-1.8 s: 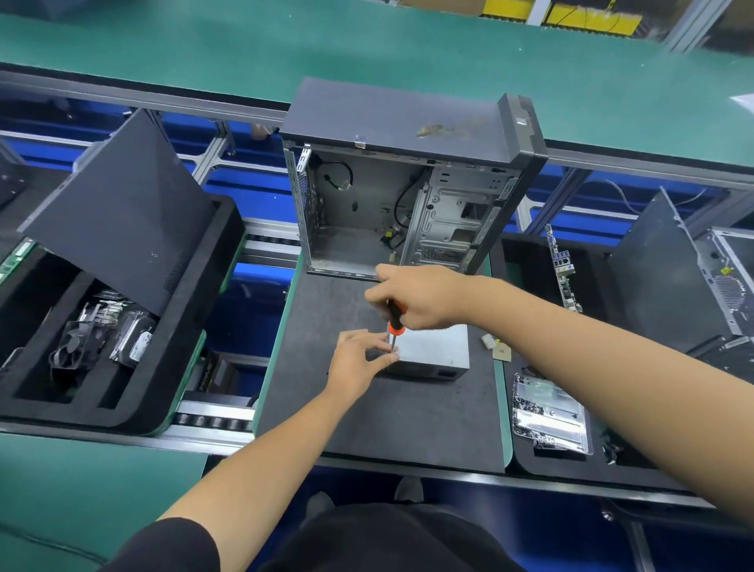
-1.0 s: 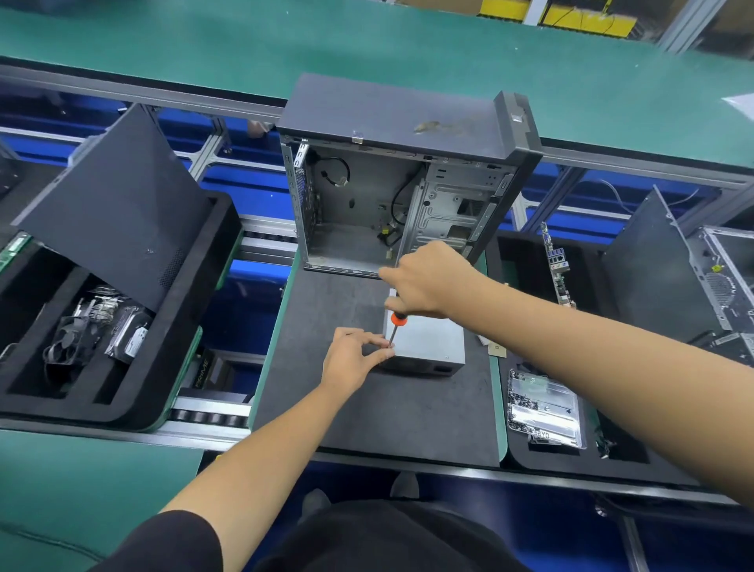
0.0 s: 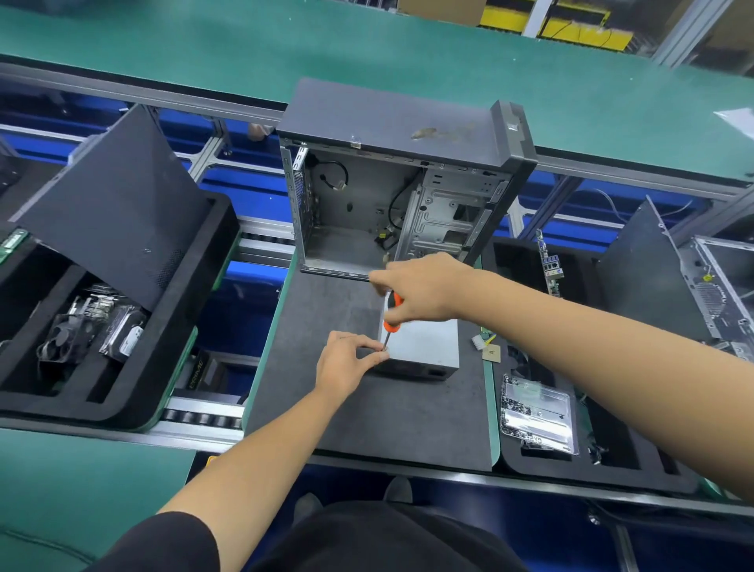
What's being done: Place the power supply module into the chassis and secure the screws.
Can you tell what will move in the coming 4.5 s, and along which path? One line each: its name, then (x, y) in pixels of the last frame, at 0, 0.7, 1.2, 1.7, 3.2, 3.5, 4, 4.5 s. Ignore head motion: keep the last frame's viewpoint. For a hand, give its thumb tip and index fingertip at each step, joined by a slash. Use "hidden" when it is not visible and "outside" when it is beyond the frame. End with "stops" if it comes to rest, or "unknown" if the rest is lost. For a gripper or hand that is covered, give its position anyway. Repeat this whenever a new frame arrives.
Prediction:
right hand: (394, 315)/(392, 295) (390, 298)/(399, 285) (385, 302)/(395, 296) (384, 299)/(394, 287) (387, 300)/(398, 287) (407, 307)/(382, 315) (404, 308)/(386, 324) (404, 307)/(385, 315)

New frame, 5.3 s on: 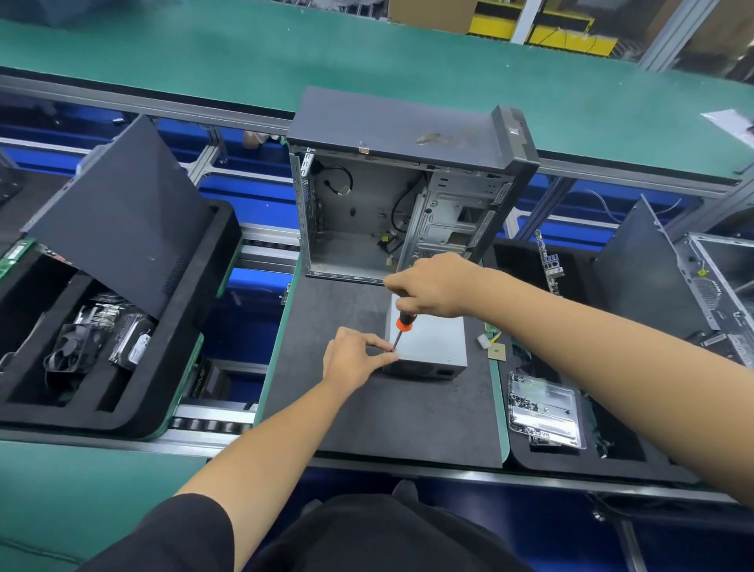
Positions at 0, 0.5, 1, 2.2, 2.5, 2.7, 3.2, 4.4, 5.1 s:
orange and black screwdriver: (404, 324) (401, 323) (406, 319) (423, 319) (427, 318) (437, 318) (461, 320) (468, 323) (468, 326)
left hand: (400, 355)/(392, 349) (395, 359)/(392, 349) (395, 356)/(389, 348) (348, 356)/(346, 358) (349, 358)/(348, 360) (363, 345)/(362, 337) (448, 347)/(445, 350) (451, 346)/(448, 346) (456, 363)/(454, 353)
right hand: (404, 302)/(414, 296) (405, 312)/(404, 302) (428, 303)/(404, 306) (438, 306)/(420, 307) (444, 304)/(427, 303) (451, 302)/(435, 302) (466, 305)/(455, 298) (462, 304)/(472, 297) (454, 303)/(456, 291)

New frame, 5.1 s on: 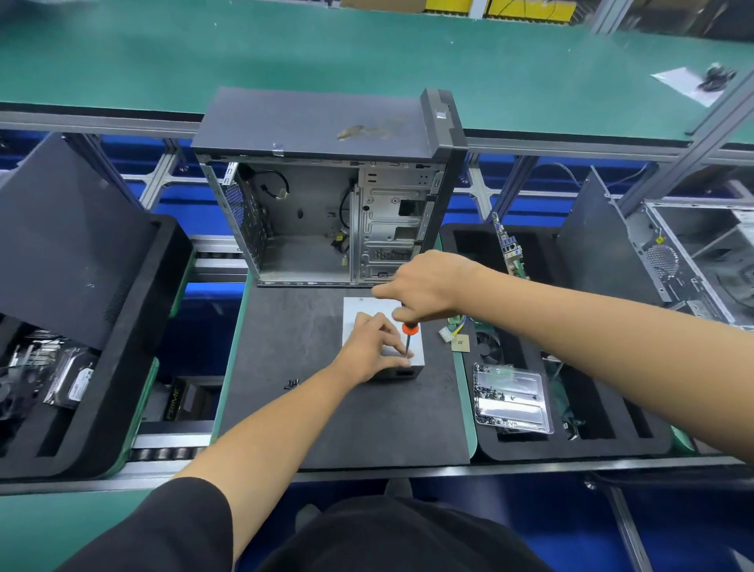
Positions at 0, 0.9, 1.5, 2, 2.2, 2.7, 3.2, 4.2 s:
right hand: (393, 307)/(395, 294) (424, 309)/(404, 315) (435, 305)/(412, 319) (404, 299)/(414, 295) (406, 309)/(411, 301) (391, 301)/(407, 294) (386, 308)/(398, 293) (398, 302)/(410, 292)

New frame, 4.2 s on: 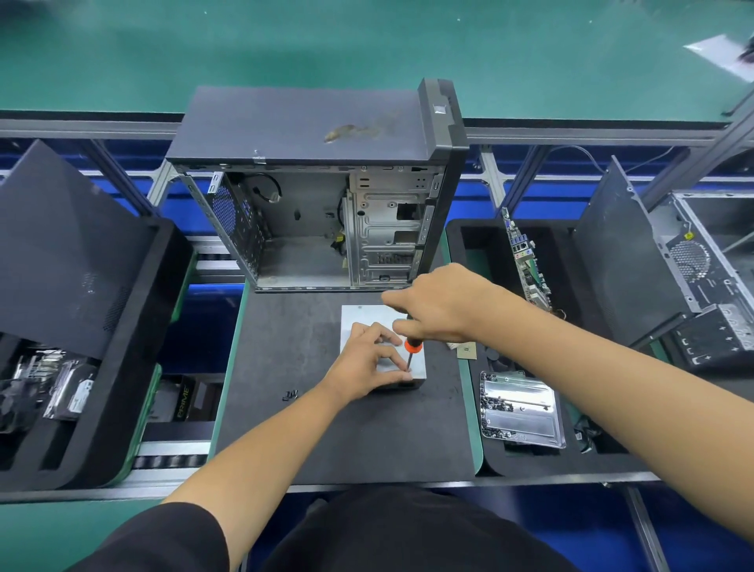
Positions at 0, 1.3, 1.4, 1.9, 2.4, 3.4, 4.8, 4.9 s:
orange and black screwdriver: (413, 346) (417, 342) (417, 340) (415, 341) (414, 340) (413, 343) (424, 335) (423, 336)
right hand: (393, 320)/(406, 308) (404, 327)/(400, 300) (400, 309)/(403, 294) (409, 317)/(390, 304) (416, 325)/(388, 310) (404, 325)/(390, 310) (434, 319)/(420, 314) (434, 320)/(420, 315)

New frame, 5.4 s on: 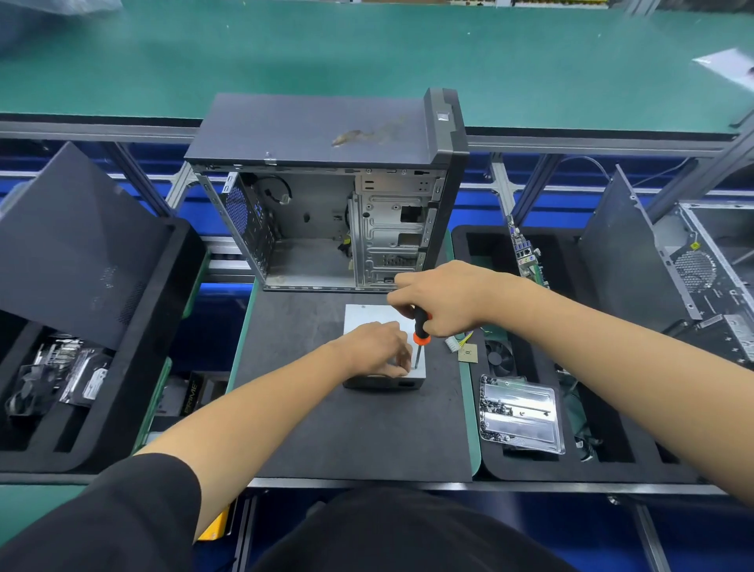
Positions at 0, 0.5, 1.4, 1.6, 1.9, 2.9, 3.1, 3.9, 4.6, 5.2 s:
orange and black screwdriver: (422, 336) (407, 308) (361, 262) (361, 262) (361, 262) (355, 270) (359, 272) (360, 273) (358, 270) (361, 267)
left hand: (404, 369)/(405, 367) (397, 351)/(393, 342) (354, 303)/(355, 301) (357, 302)/(358, 303) (358, 300)/(361, 303) (357, 303)/(358, 307) (360, 302)/(362, 305) (378, 315)/(360, 298) (366, 305)/(363, 308) (368, 301)/(362, 307)
right hand: (431, 320)/(417, 315) (412, 302)/(409, 288) (358, 246)/(365, 238) (354, 247)/(363, 238) (353, 242)/(362, 235) (357, 261)/(348, 253) (368, 258)/(356, 263) (353, 260)/(352, 251) (348, 256)/(350, 253) (363, 253)/(349, 255)

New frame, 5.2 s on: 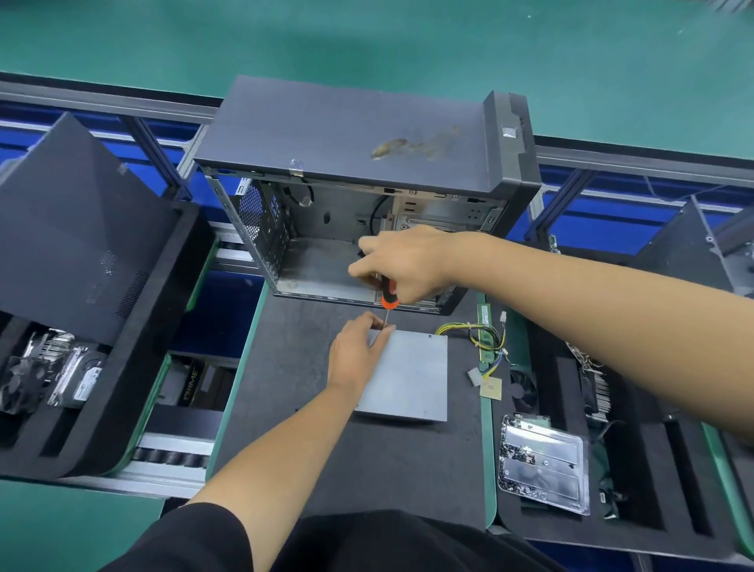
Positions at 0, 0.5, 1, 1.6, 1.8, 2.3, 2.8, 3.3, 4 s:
right hand: (393, 283)/(377, 284) (386, 286)/(355, 266) (373, 273)/(361, 263) (375, 271)/(371, 258) (388, 290)/(355, 268) (376, 265)/(371, 250) (375, 273)/(366, 261) (368, 276)/(375, 257) (365, 294)/(353, 271)

